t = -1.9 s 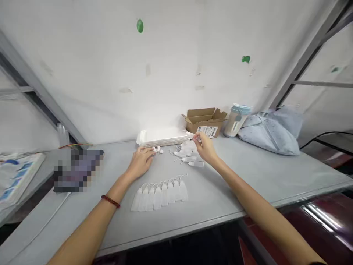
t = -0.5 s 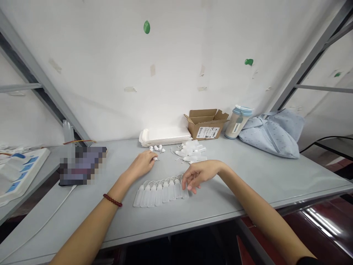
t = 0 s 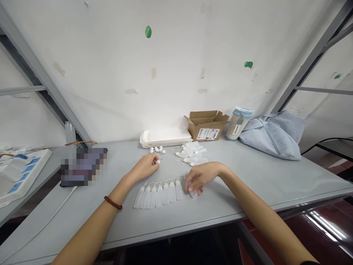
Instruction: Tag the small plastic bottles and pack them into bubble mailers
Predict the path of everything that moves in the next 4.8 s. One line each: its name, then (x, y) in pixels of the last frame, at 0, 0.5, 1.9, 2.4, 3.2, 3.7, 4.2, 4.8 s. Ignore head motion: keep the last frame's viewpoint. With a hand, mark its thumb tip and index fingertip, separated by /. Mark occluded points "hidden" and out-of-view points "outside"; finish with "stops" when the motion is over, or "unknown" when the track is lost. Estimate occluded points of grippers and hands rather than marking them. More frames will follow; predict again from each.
small translucent plastic bottle with string: (192, 190) (181, 161) (179, 161) (177, 166) (177, 160) (176, 163) stops
small white plastic cap: (158, 162) (165, 158) (173, 162) (170, 166) (172, 159) (172, 162) (172, 163) hidden
left hand: (158, 163)/(159, 163) (168, 158)/(166, 159) (174, 162)/(173, 163) (172, 162)/(169, 169) (173, 158)/(173, 163) (174, 163)/(174, 166) (173, 160)/(171, 172) (174, 161)/(172, 174)
right hand: (190, 192)/(189, 196) (176, 164)/(174, 165) (180, 161)/(181, 159) (178, 167)/(178, 165) (179, 161)/(180, 160) (177, 165)/(180, 164) stops

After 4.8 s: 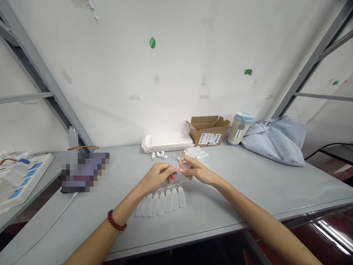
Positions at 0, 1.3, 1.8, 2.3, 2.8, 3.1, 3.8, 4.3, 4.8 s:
small translucent plastic bottle with string: (179, 169) (179, 165) (179, 165) (179, 165) (199, 147) (202, 139) (194, 157) hidden hidden
left hand: (177, 166)/(175, 179) (178, 168)/(175, 175) (176, 168)/(174, 178) (177, 169)/(177, 173) (155, 158)/(159, 155) (158, 162)/(168, 157) (161, 164)/(168, 159) (160, 167)/(172, 161) (163, 167)/(172, 167)
right hand: (180, 170)/(182, 168) (183, 161)/(180, 164) (182, 162)/(180, 166) (181, 158)/(189, 170) (197, 143)/(194, 148) (203, 138)/(200, 136) (196, 160)/(197, 157) (193, 160)/(193, 161) (185, 201)/(180, 202)

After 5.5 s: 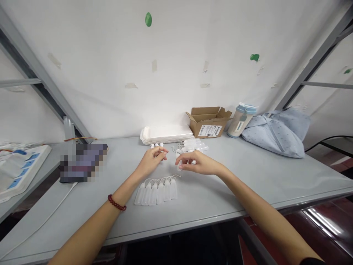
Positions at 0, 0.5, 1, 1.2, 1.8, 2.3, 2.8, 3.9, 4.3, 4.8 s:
small translucent plastic bottle with string: (183, 163) (174, 161) (175, 160) (174, 158) (175, 157) (177, 157) (177, 158) (178, 157) stops
small white plastic cap: (165, 152) (169, 154) (170, 155) (170, 155) (170, 155) (172, 156) (173, 158) hidden hidden hidden
left hand: (168, 152)/(169, 153) (171, 153)/(173, 155) (172, 155)/(172, 161) (170, 154)/(172, 158) (170, 153)/(175, 153) (173, 156)/(174, 156) (174, 157)/(174, 162) (175, 155)/(175, 165) (174, 157)/(173, 164) (174, 153)/(175, 164)
right hand: (181, 168)/(177, 166) (178, 172)/(174, 174) (182, 168)/(180, 171) (178, 161)/(178, 161) (179, 156)/(176, 156) (180, 154)/(180, 153) (179, 152)/(181, 154) (179, 152)/(180, 155) stops

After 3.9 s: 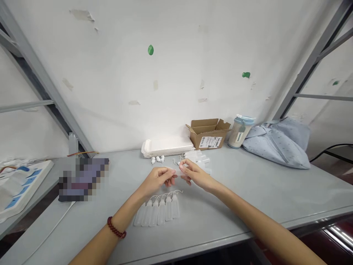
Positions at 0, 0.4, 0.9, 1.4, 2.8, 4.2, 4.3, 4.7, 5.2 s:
small translucent plastic bottle with string: (179, 172) (176, 169) (177, 169) (177, 170) (191, 152) (197, 158) (194, 158) hidden hidden
left hand: (176, 169)/(177, 180) (175, 171)/(175, 178) (175, 167)/(176, 179) (176, 173)/(172, 183) (152, 165)/(155, 161) (153, 167)/(160, 162) (153, 167)/(160, 163) (157, 168)/(160, 168) (158, 169)/(161, 169)
right hand: (180, 166)/(181, 169) (180, 168)/(179, 168) (180, 166)/(179, 169) (181, 166)/(180, 169) (195, 153)/(193, 150) (198, 161)/(196, 157) (196, 159)/(196, 156) (178, 199)/(174, 200) (179, 213)/(176, 211)

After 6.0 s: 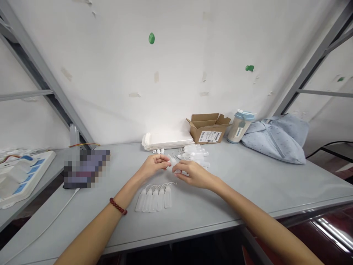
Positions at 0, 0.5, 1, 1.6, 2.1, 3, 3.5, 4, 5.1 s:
left hand: (171, 163)/(170, 161) (172, 161)/(173, 165) (172, 163)/(173, 165) (172, 159)/(170, 170) (172, 158)/(172, 169) (173, 160)/(172, 170) (175, 161)/(175, 175) (177, 166)/(174, 171) (174, 161)/(174, 166)
right hand: (177, 175)/(172, 174) (181, 176)/(178, 178) (182, 168)/(180, 169) (181, 164)/(181, 165) (182, 163)/(179, 161) (179, 160)/(177, 161) (181, 158)/(178, 161) (179, 157)/(188, 167) (183, 152)/(187, 163)

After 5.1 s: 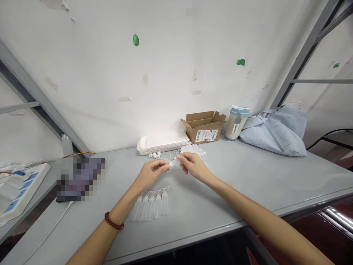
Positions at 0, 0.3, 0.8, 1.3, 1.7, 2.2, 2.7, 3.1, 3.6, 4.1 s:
small translucent plastic bottle with string: (174, 163) (192, 144) (191, 148) hidden hidden hidden hidden hidden hidden hidden
small translucent plastic bottle with string: (165, 205) (165, 205) (165, 205) (165, 205) (164, 206) (166, 204) (164, 179) (164, 173) (162, 174) (163, 170)
left hand: (168, 165)/(169, 169) (156, 159)/(161, 154) (157, 162)/(162, 161) (158, 164)/(162, 163) (161, 166)/(162, 166) (162, 168)/(162, 170) (161, 165)/(162, 169) (160, 164)/(160, 170) (159, 165)/(161, 170) (161, 160)/(162, 166)
right hand: (177, 155)/(183, 165) (191, 143)/(190, 142) (193, 150)/(191, 147) (175, 170)/(174, 171) (168, 214)/(165, 216) (168, 213)/(164, 215) (166, 193)/(167, 194) (166, 186)/(164, 187) (167, 190)/(162, 193) (168, 180)/(167, 182)

